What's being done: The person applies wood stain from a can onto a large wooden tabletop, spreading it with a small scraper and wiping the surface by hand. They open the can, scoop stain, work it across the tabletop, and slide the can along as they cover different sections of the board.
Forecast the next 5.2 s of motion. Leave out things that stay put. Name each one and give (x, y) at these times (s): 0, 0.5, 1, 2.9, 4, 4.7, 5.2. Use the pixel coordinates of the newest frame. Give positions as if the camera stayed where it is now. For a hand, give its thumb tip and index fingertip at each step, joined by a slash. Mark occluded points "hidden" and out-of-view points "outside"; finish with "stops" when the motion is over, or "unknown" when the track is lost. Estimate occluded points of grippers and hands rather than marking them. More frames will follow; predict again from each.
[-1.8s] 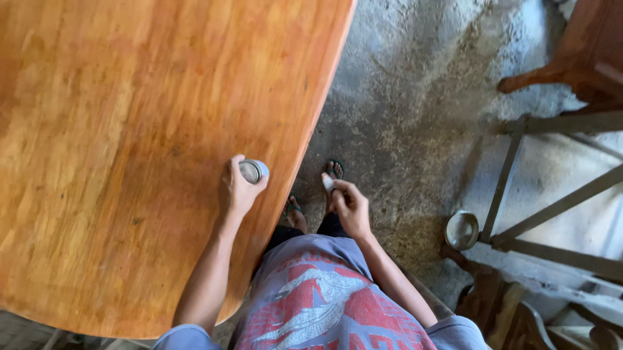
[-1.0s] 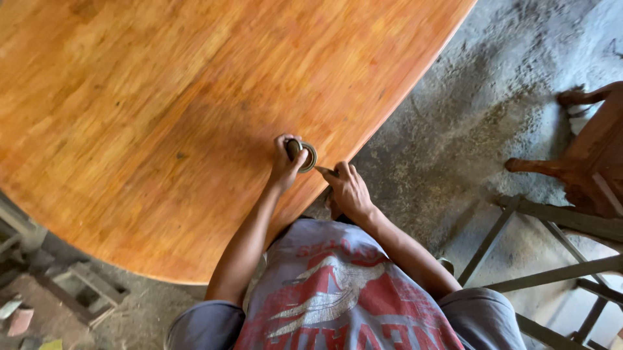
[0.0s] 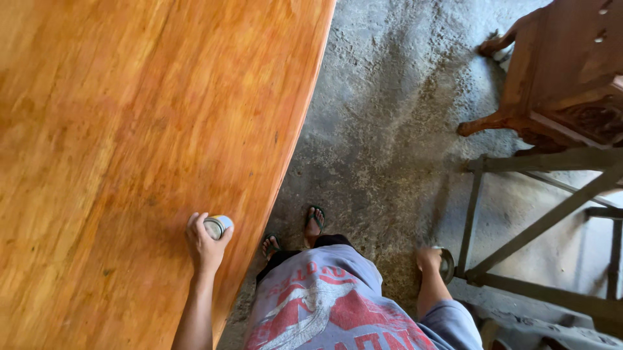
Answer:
small yellow and white tin can: (220, 227) (214, 228) (212, 226) (209, 234) stops
small black-handled scraper knife: (336, 224) (395, 220) (396, 217) (362, 136) (359, 95) (356, 110) (319, 133)
left hand: (230, 228)/(204, 214) (222, 229)/(196, 212) (222, 225)/(195, 208) (388, 75)/(400, 89) (320, 123)/(297, 120) (268, 194)/(232, 199) (274, 246)/(237, 254)
right hand: (414, 244)/(427, 250) (388, 210)/(399, 216) (386, 208)/(397, 216) (343, 147)/(340, 137) (350, 104)/(353, 101) (349, 122)/(354, 120) (315, 142)/(318, 140)

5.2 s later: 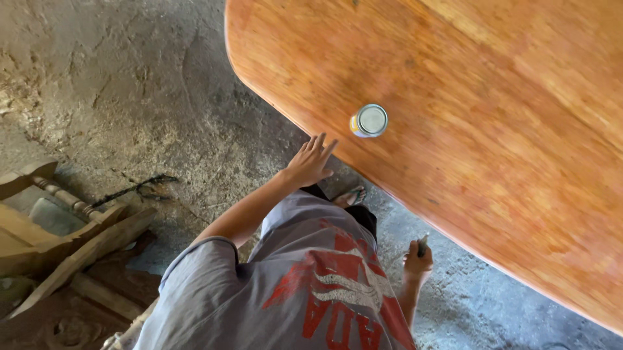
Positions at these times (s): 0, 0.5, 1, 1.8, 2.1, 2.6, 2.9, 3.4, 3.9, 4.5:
small yellow and white tin can: (368, 122) (368, 122) (368, 122) (370, 117) (341, 98) (342, 97) (335, 100) stops
round metal can lid: (372, 120) (372, 120) (372, 120) (370, 115) (341, 96) (337, 92) (320, 73) stops
small black-handled scraper knife: (422, 246) (421, 159) (421, 151) (415, 153) (391, 164) (365, 145) (347, 127) (340, 115) (345, 127) (341, 125)
left hand: (330, 174)/(335, 138) (313, 166)/(305, 134) (349, 154)/(356, 114) (360, 137)/(381, 105) (332, 116)/(352, 84) (338, 120)/(345, 83) (335, 97)/(320, 64) (335, 97)/(316, 70) stops
right hand: (415, 239)/(414, 242) (414, 153)/(418, 156) (416, 144)/(419, 154) (405, 143)/(422, 143) (378, 158)/(404, 160) (364, 148)/(365, 145) (347, 133)/(351, 123) (341, 127)/(341, 112) (343, 136)/(350, 116) (339, 137)/(341, 116)

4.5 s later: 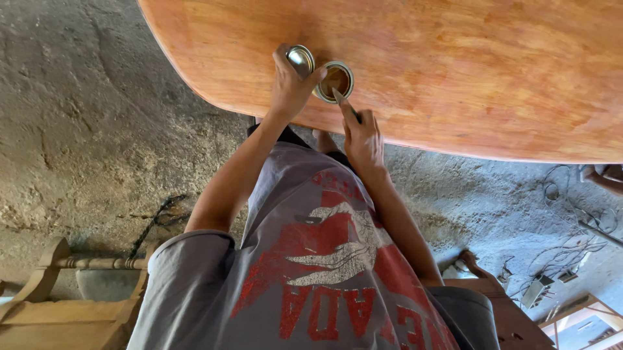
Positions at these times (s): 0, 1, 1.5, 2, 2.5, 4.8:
round metal can lid: (299, 60) (300, 64) (300, 67) (278, 71) (274, 64) (325, 83)
small black-handled scraper knife: (346, 105) (348, 110) (375, 125) (412, 178) (393, 178) (358, 215)
left hand: (325, 68)/(286, 42) (326, 72)/(288, 46) (325, 75)/(289, 50) (297, 84)/(271, 56) (291, 79)/(262, 52) (330, 105)/(344, 67)
right hand: (347, 119)/(342, 97) (353, 122)/(351, 104) (381, 137)/(383, 122) (410, 184)/(412, 178) (390, 186)/(389, 181) (353, 209)/(355, 210)

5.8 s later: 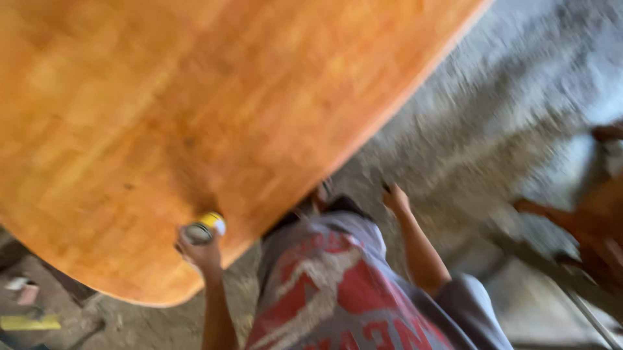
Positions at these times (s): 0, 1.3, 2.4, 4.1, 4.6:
small yellow and white tin can: (206, 227) (296, 143) (292, 158) (282, 184) (253, 325)
round metal can lid: (198, 233) (284, 160) (278, 179) (282, 172) (254, 303)
small black-handled scraper knife: (386, 188) (411, 23) (384, 46) (383, 37) (295, 168)
left hand: (217, 225)/(182, 222) (300, 161)/(271, 149) (293, 172)/(266, 169) (298, 168)/(263, 171) (260, 291)/(243, 311)
right hand: (379, 184)/(383, 181) (408, 25)/(408, 19) (383, 49)/(389, 41) (367, 40)/(381, 39) (279, 181)/(290, 172)

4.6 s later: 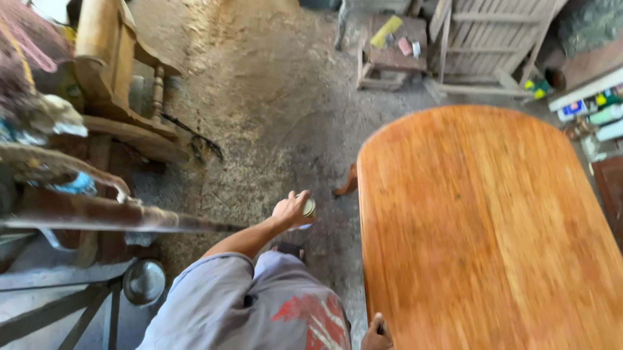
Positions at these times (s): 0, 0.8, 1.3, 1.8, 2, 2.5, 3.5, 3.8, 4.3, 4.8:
small yellow and white tin can: (307, 210) (232, 227) (234, 164) (258, 105) (261, 89) (275, 72) (344, 45) (399, 45) (462, 73) (477, 112)
round metal can lid: (308, 207) (231, 225) (228, 160) (255, 97) (262, 80) (276, 63) (347, 39) (402, 36) (469, 64) (484, 104)
small black-handled scraper knife: (381, 328) (352, 176) (375, 152) (378, 168) (360, 159) (379, 163) (430, 124) (430, 129) (396, 140) (407, 167)
left hand: (314, 221)/(308, 194) (248, 227)/(225, 211) (247, 167)/(221, 151) (266, 109)/(255, 87) (269, 94)/(262, 73) (284, 77)/(279, 55) (350, 55)/(352, 36) (398, 49)/(408, 36) (456, 71)/(480, 65) (467, 109)/(500, 108)
right hand: (381, 306)/(377, 316) (346, 169)/(350, 178) (372, 144)/(374, 155) (378, 160)/(375, 171) (360, 152)/(358, 162) (381, 157)/(378, 165) (429, 122)/(432, 127) (430, 124)/(428, 133) (404, 135)/(393, 141) (414, 163)/(404, 169)

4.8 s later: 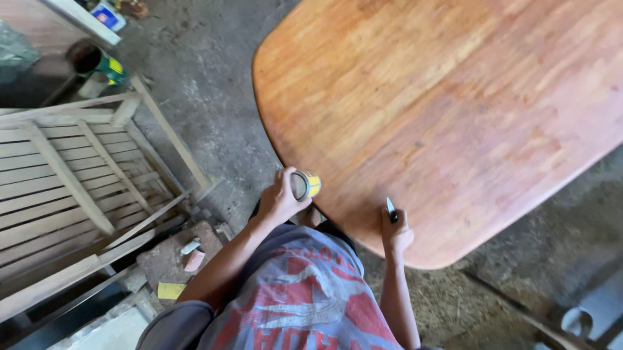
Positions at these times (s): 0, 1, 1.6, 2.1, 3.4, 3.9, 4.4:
small yellow and white tin can: (305, 185) (310, 179) (310, 174) (310, 174) (333, 167) (422, 194) (421, 203)
round metal can lid: (297, 186) (310, 178) (311, 176) (311, 176) (331, 162) (424, 193) (423, 201)
small black-handled scraper knife: (391, 210) (385, 231) (374, 229) (374, 225) (322, 348) outside outside
left hand: (309, 198)/(293, 167) (299, 190)/(319, 161) (291, 127)/(297, 96) (292, 134)/(300, 99) (336, 179)/(337, 142) (416, 208)/(437, 182) (418, 216)/(433, 188)
right hand: (384, 206)/(393, 211) (380, 220)/(382, 233) (371, 218)/(372, 230) (371, 215)/(373, 227) (324, 332)/(315, 337) outside outside

